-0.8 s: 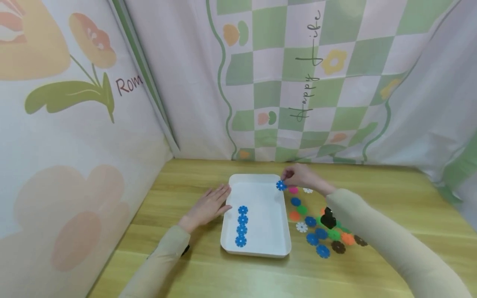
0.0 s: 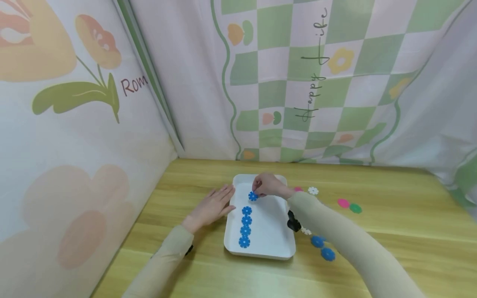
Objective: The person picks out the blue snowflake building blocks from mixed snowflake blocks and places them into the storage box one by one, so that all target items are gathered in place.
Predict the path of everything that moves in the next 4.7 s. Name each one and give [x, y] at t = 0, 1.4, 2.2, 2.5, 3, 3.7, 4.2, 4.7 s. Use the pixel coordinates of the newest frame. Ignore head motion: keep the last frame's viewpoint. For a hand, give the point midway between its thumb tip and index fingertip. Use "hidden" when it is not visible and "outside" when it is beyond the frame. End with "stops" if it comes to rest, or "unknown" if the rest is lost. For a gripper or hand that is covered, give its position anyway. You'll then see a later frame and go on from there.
right hand: [264, 192] [259, 196] [279, 195] [297, 196] [319, 208] [317, 204] [312, 205] [312, 204]

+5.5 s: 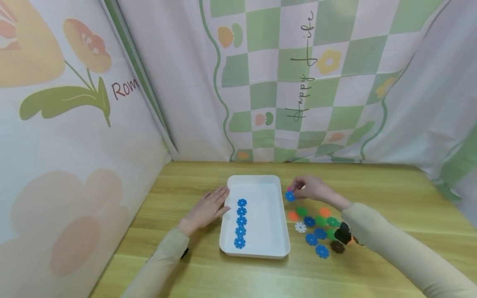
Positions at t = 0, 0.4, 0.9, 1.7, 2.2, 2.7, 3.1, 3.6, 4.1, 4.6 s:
blue snowflake block: [291, 196] [278, 203] [265, 223] [260, 240] stops
right hand: [302, 194] [291, 200] [276, 218] [270, 235] [273, 228] [295, 208] [314, 214] [320, 222] stops

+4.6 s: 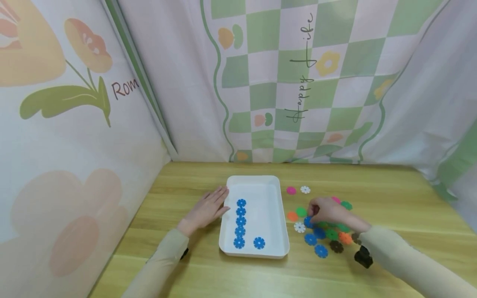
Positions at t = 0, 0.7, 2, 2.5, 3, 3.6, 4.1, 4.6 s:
blue snowflake block: [309, 222] [297, 210] [260, 228] stops
right hand: [320, 220] [307, 206] [271, 223] [271, 225] [272, 226] [281, 215] [310, 216] [327, 228]

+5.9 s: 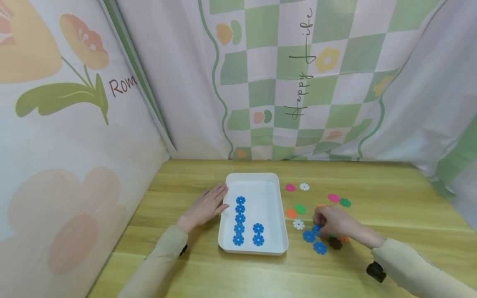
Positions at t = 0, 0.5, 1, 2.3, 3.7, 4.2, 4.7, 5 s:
blue snowflake block: [317, 229] [315, 227] [301, 215] [261, 215] [258, 217] stops
right hand: [328, 230] [324, 223] [311, 211] [272, 210] [269, 212] [275, 206] [301, 214] [318, 227]

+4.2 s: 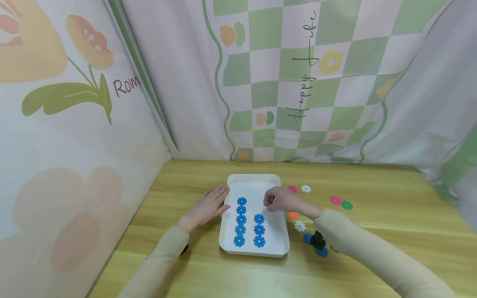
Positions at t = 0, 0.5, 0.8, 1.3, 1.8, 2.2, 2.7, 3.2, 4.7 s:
blue snowflake block: [321, 251] [321, 251] [321, 251] [321, 251] [320, 249] [321, 250] [317, 249] [307, 225] [261, 206]
right hand: [276, 208] [303, 216] [319, 229] [331, 247] [331, 252] [331, 252] [330, 247] [319, 222] [274, 203]

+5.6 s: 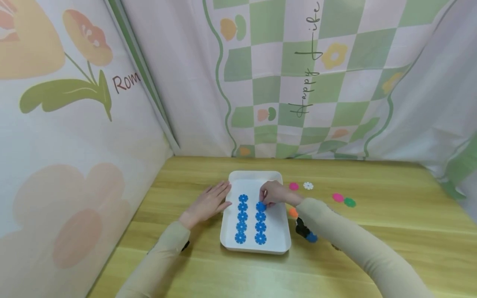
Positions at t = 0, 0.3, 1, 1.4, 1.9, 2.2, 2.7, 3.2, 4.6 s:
blue snowflake block: [312, 238] [312, 238] [312, 238] [312, 238] [312, 238] [310, 237] [310, 237] [311, 236] [264, 193]
right hand: [272, 203] [272, 202] [289, 199] [308, 211] [320, 232] [320, 236] [321, 238] [321, 233] [275, 188]

